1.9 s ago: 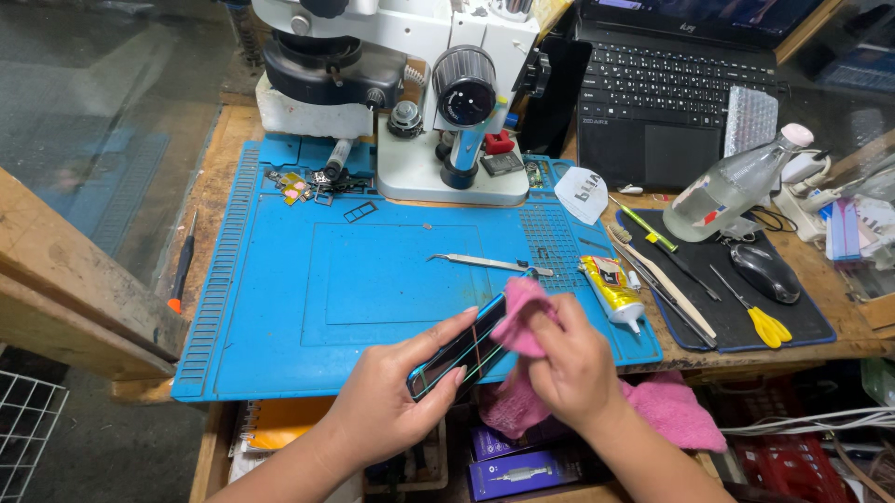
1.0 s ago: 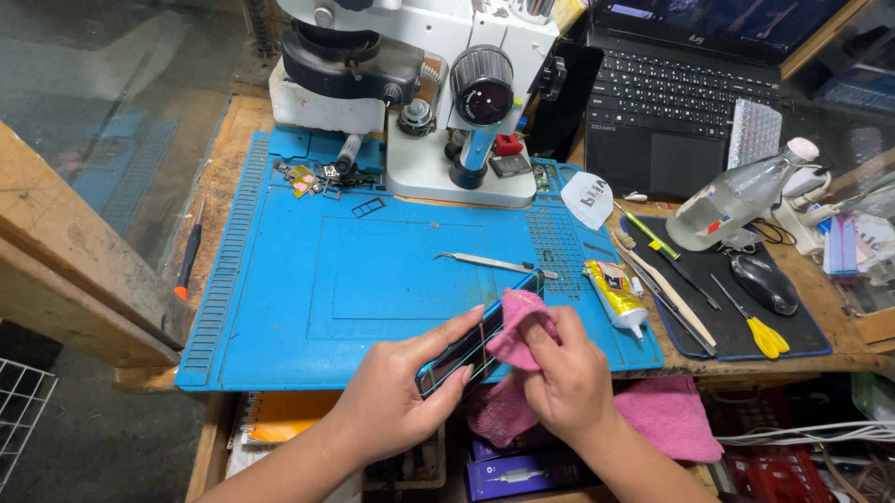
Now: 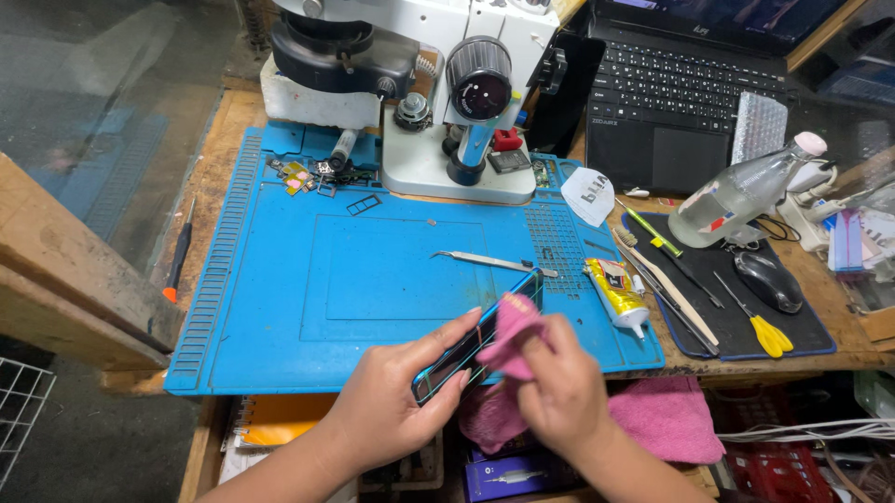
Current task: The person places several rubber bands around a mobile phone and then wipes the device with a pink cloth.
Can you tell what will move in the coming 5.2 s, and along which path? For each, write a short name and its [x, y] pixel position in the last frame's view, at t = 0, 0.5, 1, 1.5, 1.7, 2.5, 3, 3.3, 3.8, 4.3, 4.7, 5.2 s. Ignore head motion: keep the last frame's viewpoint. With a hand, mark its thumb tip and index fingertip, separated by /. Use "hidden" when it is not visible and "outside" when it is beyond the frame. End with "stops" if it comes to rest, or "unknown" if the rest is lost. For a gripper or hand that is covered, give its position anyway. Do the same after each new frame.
blue phone wrapped in rubber bands: [471, 342] [474, 342] [477, 343] [478, 326] [478, 333] [474, 334] [476, 333] [475, 317] [476, 323] [464, 365] [443, 392] [449, 358]
pink cloth: [510, 344] [516, 345] [504, 369] [482, 367] [453, 398] [444, 397] [441, 398] [472, 371] [464, 380] [513, 376] [493, 379] [510, 374]
left hand: [462, 381]/[475, 310] [462, 380]/[474, 310] [458, 381]/[472, 313] [459, 377]/[469, 307] [461, 385]/[467, 310] [459, 385]/[467, 308] [462, 392]/[466, 312] [457, 379]/[469, 306] [459, 379]/[470, 308] [445, 382]/[461, 335] [441, 412]/[465, 359] [453, 347]/[475, 324]
right hand: [528, 377]/[507, 334] [526, 375]/[506, 333] [531, 389]/[502, 342] [502, 394]/[471, 356] [490, 408]/[456, 373] [481, 404]/[457, 380] [479, 408]/[454, 381] [500, 391]/[472, 352] [496, 395]/[474, 361] [512, 387]/[507, 342] [499, 394]/[483, 358] [524, 352]/[505, 311]

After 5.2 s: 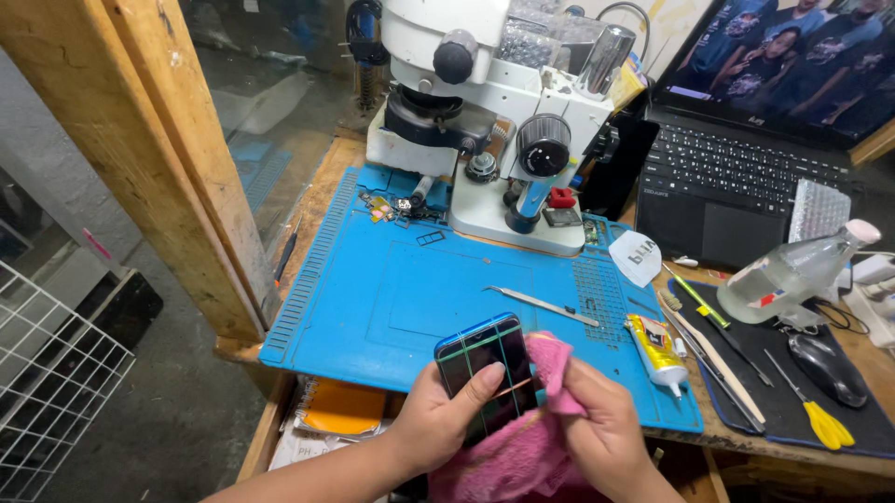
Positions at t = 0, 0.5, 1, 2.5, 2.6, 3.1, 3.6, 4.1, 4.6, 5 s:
blue phone wrapped in rubber bands: [489, 384] [493, 426] [485, 443] [477, 469] [480, 468] [477, 474] [476, 476] [477, 475] [481, 466] [485, 470]
pink cloth: [543, 412] [562, 410] [553, 420] [563, 440] [577, 436] [549, 430] [544, 431] [546, 431] [592, 420] [586, 416]
left hand: [494, 374]/[515, 358] [510, 406]/[523, 401] [517, 423]/[524, 418] [519, 450]/[548, 406] [520, 447]/[546, 413] [516, 448]/[529, 432] [516, 448]/[530, 431] [516, 447]/[532, 424] [517, 440]/[533, 430] [518, 445]/[532, 434]
right hand: [557, 393]/[543, 352] [571, 404]/[562, 383] [556, 404]/[554, 383] [562, 429]/[581, 412] [560, 428]/[580, 405] [561, 430]/[550, 409] [551, 429]/[549, 411] [548, 430]/[552, 412] [587, 415]/[585, 394] [570, 411]/[564, 394]

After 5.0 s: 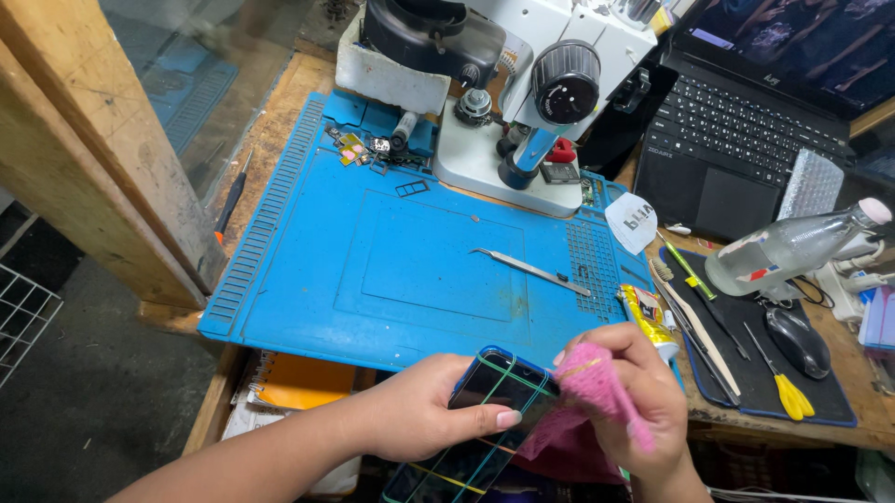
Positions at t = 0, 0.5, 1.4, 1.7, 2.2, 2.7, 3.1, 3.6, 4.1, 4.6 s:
blue phone wrapped in rubber bands: [470, 444] [463, 449] [461, 451] [459, 454] [466, 451] [465, 450] [463, 449] [454, 465] [455, 470] [456, 484]
pink cloth: [587, 394] [545, 407] [539, 407] [556, 411] [605, 393] [587, 395] [567, 411] [529, 405] [529, 410] [534, 426]
left hand: [510, 422]/[522, 406] [510, 423]/[522, 397] [510, 421]/[532, 375] [508, 427]/[516, 402] [511, 428]/[511, 410] [512, 429]/[522, 398] [510, 425]/[516, 403] [500, 434]/[522, 397] [506, 448]/[528, 407] [505, 464]/[527, 428]
right hand: [571, 388]/[565, 368] [550, 409]/[549, 377] [544, 411]/[543, 386] [561, 412]/[565, 391] [609, 395]/[592, 368] [579, 409]/[564, 373] [558, 430]/[565, 386] [548, 417]/[538, 392] [530, 438]/[530, 392] [523, 451]/[526, 400]

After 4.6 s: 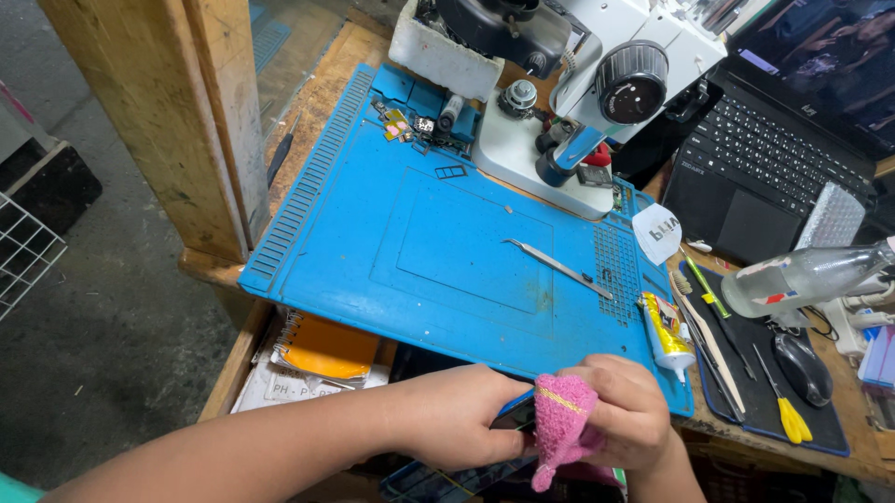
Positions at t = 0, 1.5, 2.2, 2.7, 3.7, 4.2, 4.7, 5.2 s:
blue phone wrapped in rubber bands: [478, 468] [563, 337] [535, 331] [536, 342] [534, 338] [539, 333] [549, 337] [536, 334]
pink cloth: [561, 419] [601, 394] [571, 348] [577, 350] [567, 351] [573, 343] [584, 362] [556, 362]
left hand: [531, 454]/[552, 421] [530, 334]/[560, 309] [533, 353]/[553, 310] [532, 364]/[552, 317] stops
right hand: [547, 443]/[556, 393] [654, 325]/[663, 298] [597, 368]/[587, 320] [599, 371]/[592, 323] [592, 376]/[590, 328] [595, 368]/[591, 326] [595, 376]/[586, 337] [573, 383]/[567, 337]

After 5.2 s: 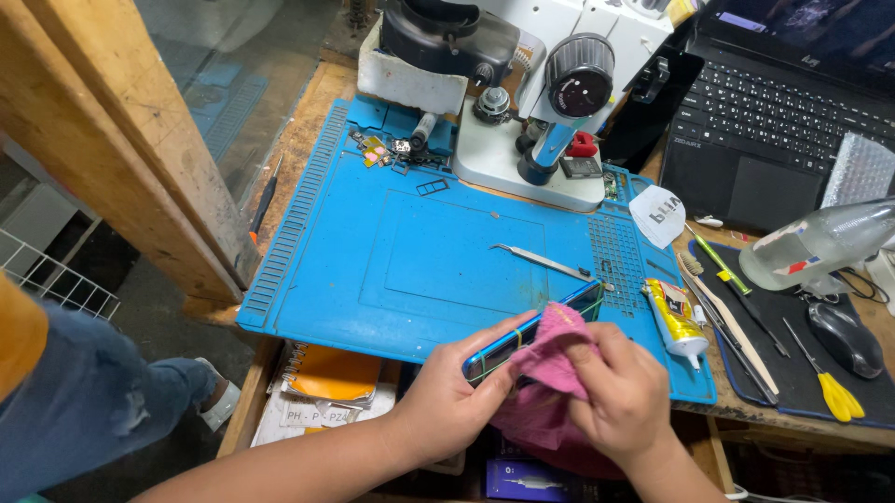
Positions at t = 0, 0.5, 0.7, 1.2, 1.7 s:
blue phone wrapped in rubber bands: [522, 338] [531, 337] [535, 338] [533, 339] [544, 334]
pink cloth: [550, 363] [563, 380] [502, 413] [501, 433] [486, 391]
left hand: [517, 372]/[538, 318] [516, 369]/[535, 321] [523, 373]/[538, 318] [523, 365]/[538, 320] [543, 402]/[551, 313]
right hand: [570, 382]/[557, 337] [569, 399]/[560, 357] [521, 428]/[525, 407] [512, 440]/[517, 414] [514, 411]/[510, 383]

